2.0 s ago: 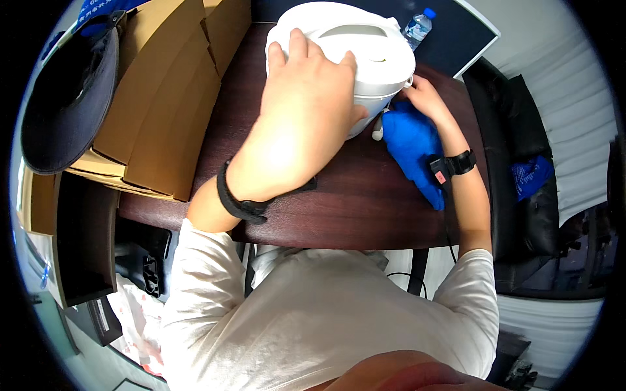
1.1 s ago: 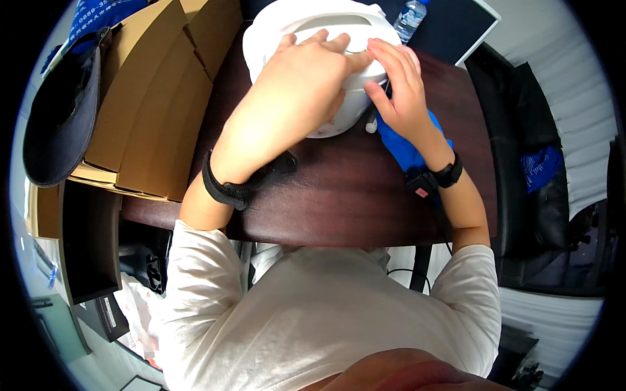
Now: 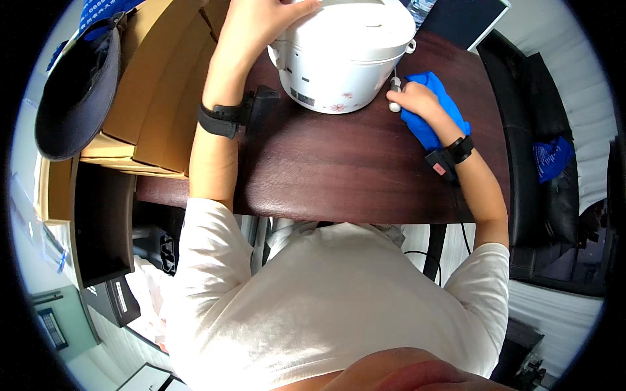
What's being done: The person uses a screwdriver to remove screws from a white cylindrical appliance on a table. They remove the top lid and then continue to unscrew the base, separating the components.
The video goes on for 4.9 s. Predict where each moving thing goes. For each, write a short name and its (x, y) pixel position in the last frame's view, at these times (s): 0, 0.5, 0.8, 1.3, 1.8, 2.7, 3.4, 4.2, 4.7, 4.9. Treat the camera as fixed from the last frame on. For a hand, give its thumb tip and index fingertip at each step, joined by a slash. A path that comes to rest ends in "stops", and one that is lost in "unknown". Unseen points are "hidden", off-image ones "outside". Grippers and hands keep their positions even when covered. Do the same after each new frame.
white rice cooker: (339, 47) (370, 43) (387, 61) (382, 55) (377, 42) stops
screwdriver with gray and white handle: (395, 82) (445, 70) (479, 93) (463, 126) (451, 112) (455, 104) (457, 105) (450, 109) stops
left hand: (316, 3)/outside (387, 8)/outside (428, 51)/(422, 27) (402, 77)/(426, 25) (396, 61)/(417, 14) (397, 63)/(427, 24) (398, 63)/(429, 18) (397, 59)/(429, 23) stops
right hand: (387, 92)/(404, 103) (447, 84)/(430, 82) (478, 110)/(459, 100) (455, 148)/(454, 139) (448, 138)/(457, 121) (458, 125)/(470, 114) (463, 125)/(474, 116) (451, 133)/(462, 122) (445, 137)/(450, 131) (450, 130)/(458, 123)

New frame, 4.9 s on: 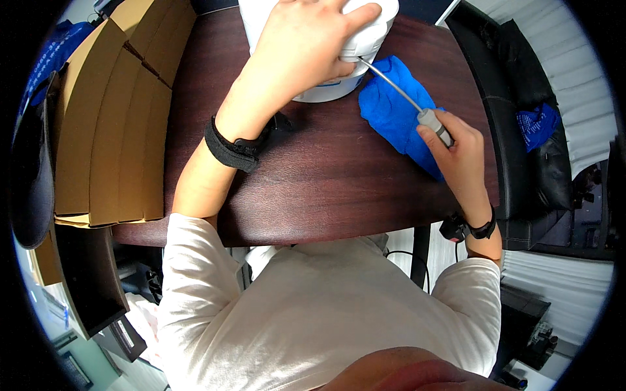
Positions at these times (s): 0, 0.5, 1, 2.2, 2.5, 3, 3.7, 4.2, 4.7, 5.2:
screwdriver with gray and white handle: (417, 108) (422, 98) (417, 100) (436, 77) (438, 89) (398, 112) (423, 96) (423, 113) (386, 124) (376, 134)
right hand: (420, 127)/(430, 116) (424, 116)/(441, 111) (419, 118)/(432, 112) (449, 97)/(459, 75) (444, 106)/(452, 99) (405, 130)/(402, 135) (426, 116)/(441, 100) (425, 129)/(420, 141) (399, 131)/(383, 153) (390, 137)/(364, 166)

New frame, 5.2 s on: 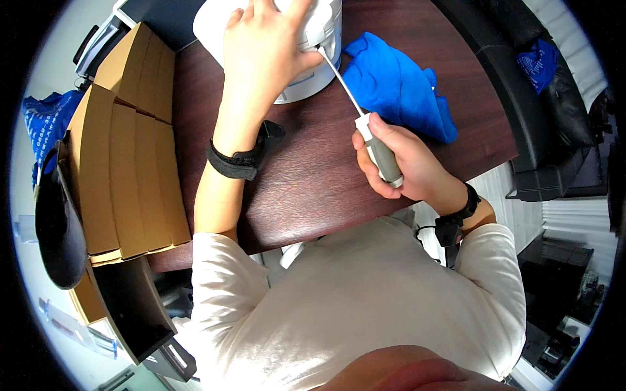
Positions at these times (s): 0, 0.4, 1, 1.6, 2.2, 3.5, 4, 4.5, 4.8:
screwdriver with gray and white handle: (360, 112) (366, 104) (404, 72) (368, 104) (381, 82) (359, 114) (355, 116) (349, 115) (357, 106)
right hand: (374, 112)/(357, 147) (363, 120)/(375, 140) (406, 93)/(415, 82) (377, 112)/(368, 135) (383, 100)/(397, 89) (374, 114)/(355, 145) (373, 115)/(350, 150) (361, 109)/(340, 147) (352, 116)/(359, 131)

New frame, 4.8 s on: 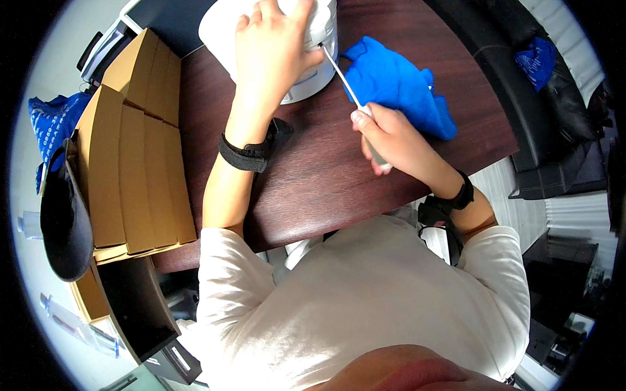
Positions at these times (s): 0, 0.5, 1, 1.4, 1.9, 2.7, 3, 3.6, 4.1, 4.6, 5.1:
screwdriver with gray and white handle: (358, 105) (394, 55) (368, 95) (362, 101) (364, 101) (373, 92) (395, 49) (378, 92) (369, 99) (366, 101) (386, 72)
right hand: (354, 114)/(360, 130) (402, 71)/(414, 57) (377, 98)/(372, 125) (368, 108)/(366, 131) (368, 108)/(368, 131) (371, 109)/(390, 112) (408, 66)/(413, 46) (385, 99)/(380, 118) (375, 103)/(367, 127) (371, 107)/(364, 127) (391, 88)/(402, 74)

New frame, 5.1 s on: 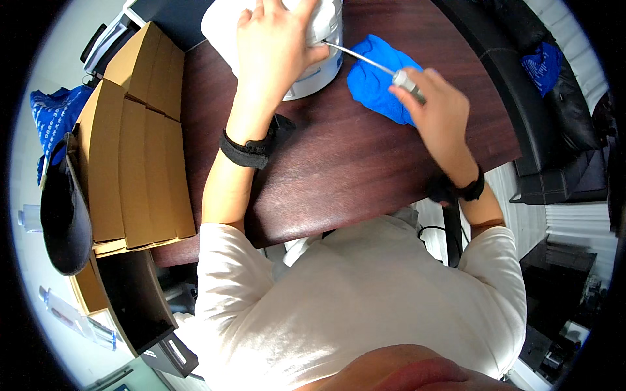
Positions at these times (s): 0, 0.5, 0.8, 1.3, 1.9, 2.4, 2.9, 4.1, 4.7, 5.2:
screwdriver with gray and white handle: (389, 71) (403, 66) (373, 92) (369, 99) (370, 101) (366, 104) (363, 106) (398, 66) (371, 95) (398, 54)
right hand: (394, 88)/(406, 75) (404, 83)/(406, 89) (381, 101)/(372, 115) (378, 104)/(366, 126) (377, 103)/(359, 114) (374, 104)/(351, 115) (374, 104)/(349, 116) (398, 85)/(396, 84) (376, 103)/(370, 121) (410, 67)/(416, 56)

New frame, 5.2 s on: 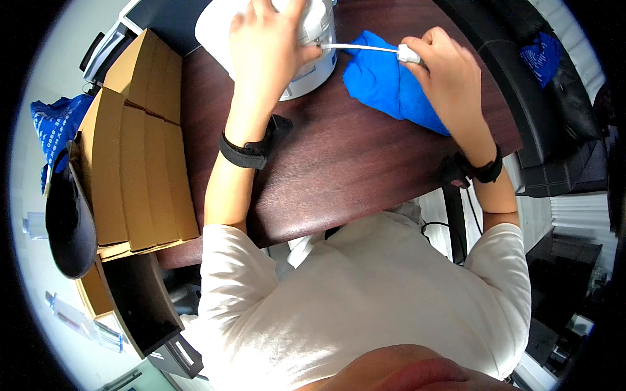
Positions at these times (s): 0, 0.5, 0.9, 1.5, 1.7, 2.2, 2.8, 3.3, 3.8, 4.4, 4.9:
screwdriver with gray and white handle: (393, 50) (369, 100) (363, 101) (371, 87) (393, 54) (366, 74) (361, 99) (363, 100) (362, 96) (387, 74) (371, 89)
right hand: (405, 62)/(411, 51) (373, 107)/(363, 128) (366, 106)/(358, 128) (371, 105)/(381, 101) (402, 69)/(404, 54) (366, 90)/(368, 102) (366, 106)/(359, 127) (372, 98)/(359, 129) (359, 105)/(364, 122) (389, 95)/(396, 94) (370, 104)/(376, 119)

